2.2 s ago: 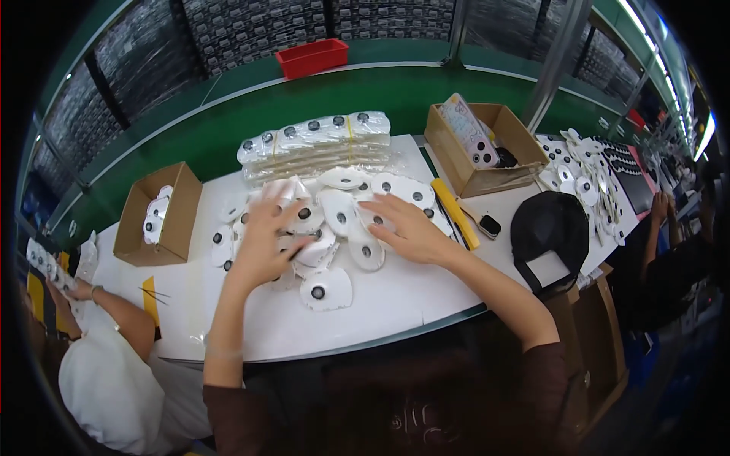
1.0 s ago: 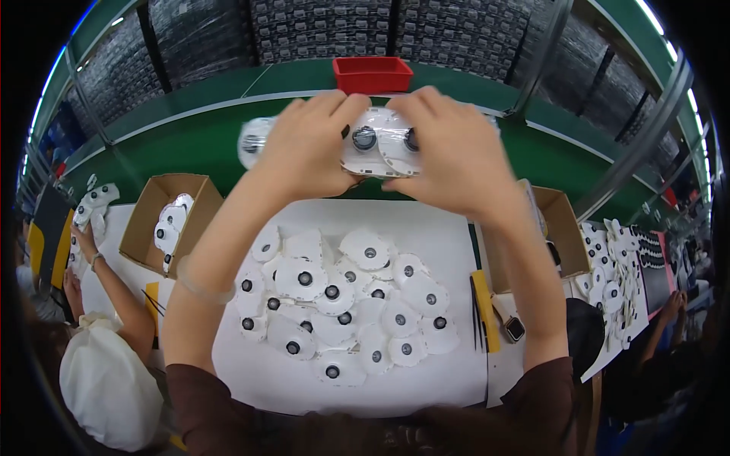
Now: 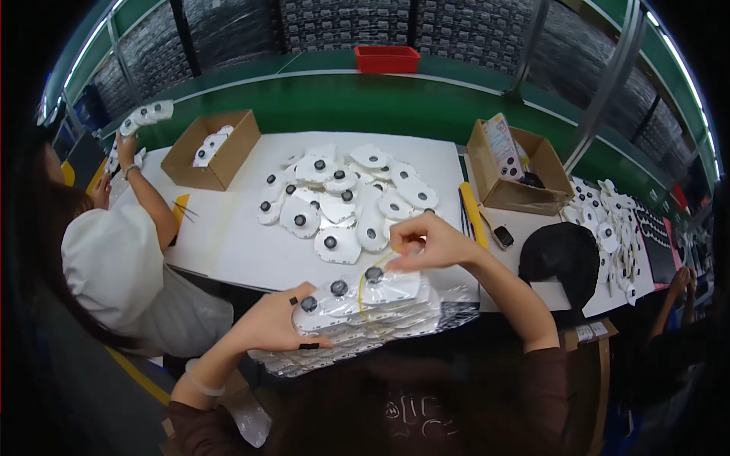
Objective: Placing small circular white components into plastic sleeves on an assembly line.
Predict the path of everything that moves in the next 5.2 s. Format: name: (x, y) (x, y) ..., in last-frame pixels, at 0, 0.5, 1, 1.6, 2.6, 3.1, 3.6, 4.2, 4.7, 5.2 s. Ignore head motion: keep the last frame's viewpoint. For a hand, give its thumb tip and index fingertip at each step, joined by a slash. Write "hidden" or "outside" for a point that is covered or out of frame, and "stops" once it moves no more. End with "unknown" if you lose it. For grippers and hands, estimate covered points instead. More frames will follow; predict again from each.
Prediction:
bundle of plastic sleeves of white parts: (359, 319) (332, 360) (239, 274) (265, 205) (275, 198) (285, 192) (284, 230) (298, 248) (269, 247) (236, 187)
yellow rubber band: (367, 277) (435, 336) (324, 315) (353, 266) hidden hidden hidden hidden hidden hidden
yellow rubber band: hidden hidden hidden (301, 265) (363, 274) (322, 324) (366, 336) (431, 353) (390, 336) hidden
left hand: (330, 343)/(317, 299) (298, 385)/(307, 356) (202, 325)/(230, 290) (235, 221)/(264, 188) (283, 198)/(281, 180) (298, 204)/(294, 187) (236, 213)/(256, 204) (267, 210)/(290, 201) (237, 211)/(260, 195) (183, 153)/(218, 125)
right hand: (395, 269)/(420, 256) (433, 345)/(435, 335) (310, 320)/(298, 262) (330, 258)/(337, 207) (345, 275)/(369, 276) (321, 309)/(339, 316) (368, 314)/(382, 317) (404, 352)/(411, 342) (379, 327)/(394, 328) (256, 361)/(256, 358)

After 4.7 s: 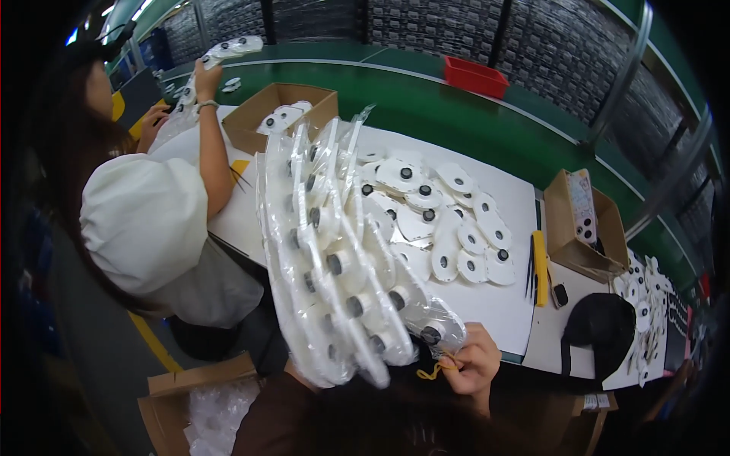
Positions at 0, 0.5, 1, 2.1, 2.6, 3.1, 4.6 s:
bundle of plastic sleeves of white parts: (336, 256) (339, 179) (328, 193) (626, 204) (602, 228) (612, 220) (612, 220)
clear plastic parts sleeve: hidden hidden hidden hidden hidden (578, 229) (448, 206)
left hand: (309, 207)/(343, 197) (261, 122)/(313, 101) (249, 124)/(310, 99) (639, 148)/(627, 153) (616, 189)/(604, 185) (587, 260)/(585, 239) (423, 205)/(461, 217)
right hand: (426, 362)/(442, 367) (274, 359)/(275, 356) (254, 392)/(241, 380) (649, 205)/(639, 195) (616, 232)/(618, 227) (619, 191)/(635, 163) (527, 284)/(529, 264)

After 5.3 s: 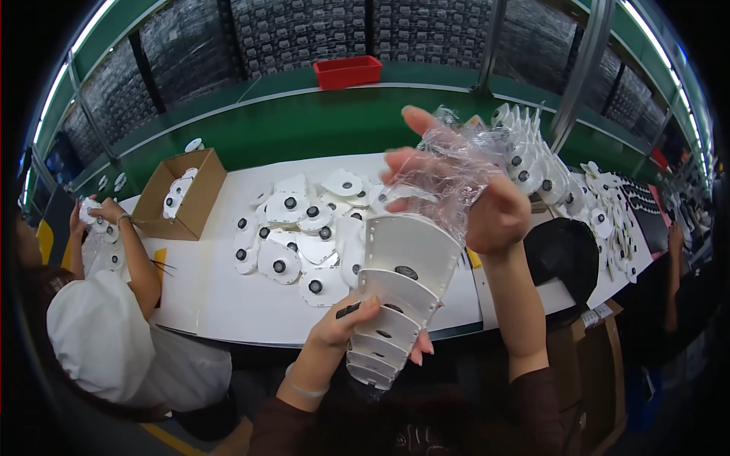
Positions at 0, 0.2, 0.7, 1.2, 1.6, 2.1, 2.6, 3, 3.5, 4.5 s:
clear plastic parts sleeve: (405, 268) (413, 285) (327, 240) (329, 233) (315, 240) (324, 219) (303, 146) (335, 137) (320, 150) (302, 172)
left hand: (370, 300)/(422, 306) (371, 286)/(427, 305) (231, 142)/(253, 140) (263, 138)/(306, 162) (220, 126)/(257, 147) (208, 124)/(250, 138) (248, 110)/(286, 95) (339, 180)/(342, 146) (322, 208)/(327, 173) (296, 186)/(295, 168)
right hand: (504, 160)/(411, 113) (446, 224)/(411, 193) (377, 120)/(382, 116) (341, 188)/(346, 184) (346, 227)/(348, 207) (360, 216)/(362, 217) (358, 140)/(362, 134) (387, 175)/(381, 159) (387, 211)/(387, 203) (387, 167)/(389, 179)

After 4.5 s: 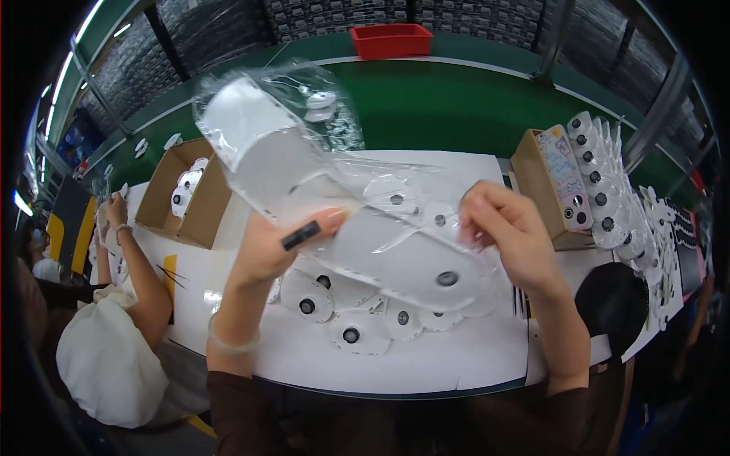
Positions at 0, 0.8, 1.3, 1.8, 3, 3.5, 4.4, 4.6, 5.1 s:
clear plastic parts sleeve: (342, 205) (332, 210) (395, 239) (416, 241) (372, 207) (365, 197) (368, 189) (367, 186) (384, 286)
left hand: (334, 226)/(332, 193) (354, 221)/(331, 150) (397, 319)/(393, 329) (346, 247)/(331, 240) (263, 180)/(256, 194) (245, 186)/(258, 196) (242, 189)/(255, 172) (245, 189)/(254, 178) (221, 307)/(212, 267)
right hand: (465, 209)/(465, 226) (453, 239)/(440, 209) (480, 205)/(447, 199) (490, 193)/(476, 205) (474, 196)/(496, 199) (479, 185)/(483, 186) (490, 186)/(480, 175) (482, 191)/(465, 173) (572, 303)/(559, 252)

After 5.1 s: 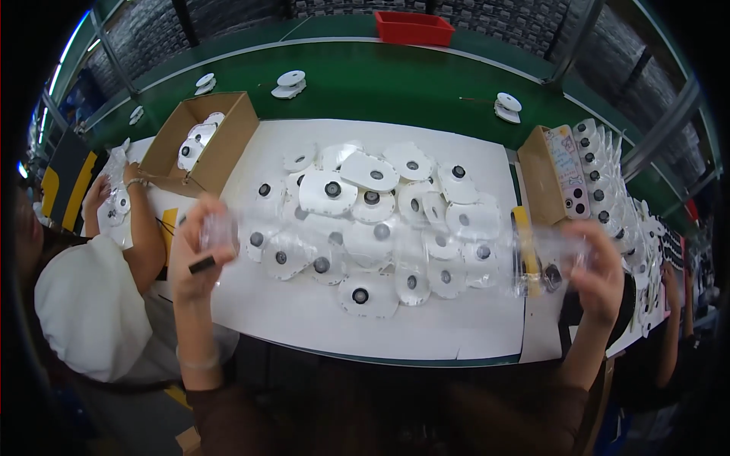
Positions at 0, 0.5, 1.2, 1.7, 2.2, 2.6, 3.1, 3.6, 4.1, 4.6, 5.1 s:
clear plastic parts sleeve: (394, 249) (363, 346) (377, 336) (377, 379) stops
clear plastic parts sleeve: hidden hidden hidden hidden (623, 214) (643, 181) (466, 252) (472, 284) (480, 303) (453, 346) (372, 334)
left hand: (228, 252)/(221, 213) (205, 339)/(213, 328) (306, 317)/(288, 270) (358, 312)/(357, 232) (366, 298)/(380, 222) (349, 269)/(353, 198) (433, 214)/(454, 193) (458, 323)/(469, 309) (424, 305)/(436, 297) (446, 316)/(476, 300) (358, 262)/(371, 260)
right hand: (577, 269)/(566, 225) (522, 343)/(515, 328) (474, 348)/(458, 328) (624, 205)/(639, 187) (631, 207)/(625, 205) (656, 202)/(661, 198) (490, 366)/(495, 359) (593, 203)/(610, 163) (563, 264)/(523, 209) (503, 328)/(512, 316) (508, 360)/(524, 260)

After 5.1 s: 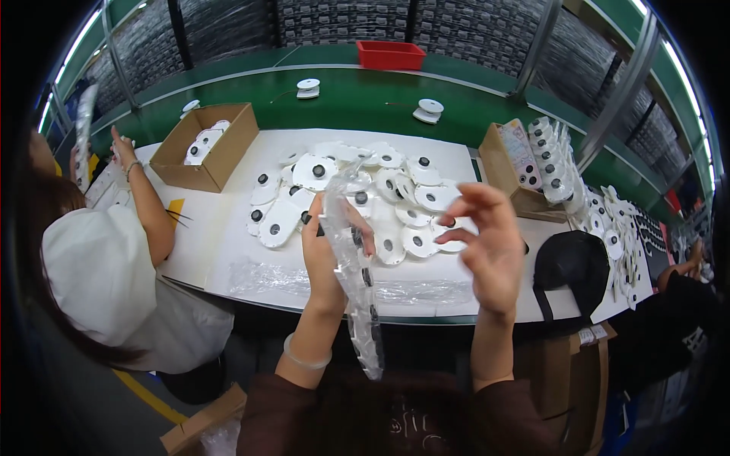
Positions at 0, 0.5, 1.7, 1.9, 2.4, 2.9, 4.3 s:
clear plastic parts sleeve: (354, 268) (331, 263) (393, 166) (384, 172) (329, 170) (268, 176) (375, 200)
left hand: (342, 204)/(352, 204) (325, 214)/(335, 213) (382, 156)/(372, 137) (334, 140)/(382, 141) (277, 136)/(319, 133) (207, 159)/(238, 140) (224, 156)/(252, 129)
right hand: (459, 247)/(463, 187) (388, 284)/(394, 257) (422, 210)/(431, 200) (418, 222)/(420, 203) (412, 247)/(407, 207) (503, 195)/(490, 194) (502, 171)/(513, 179)

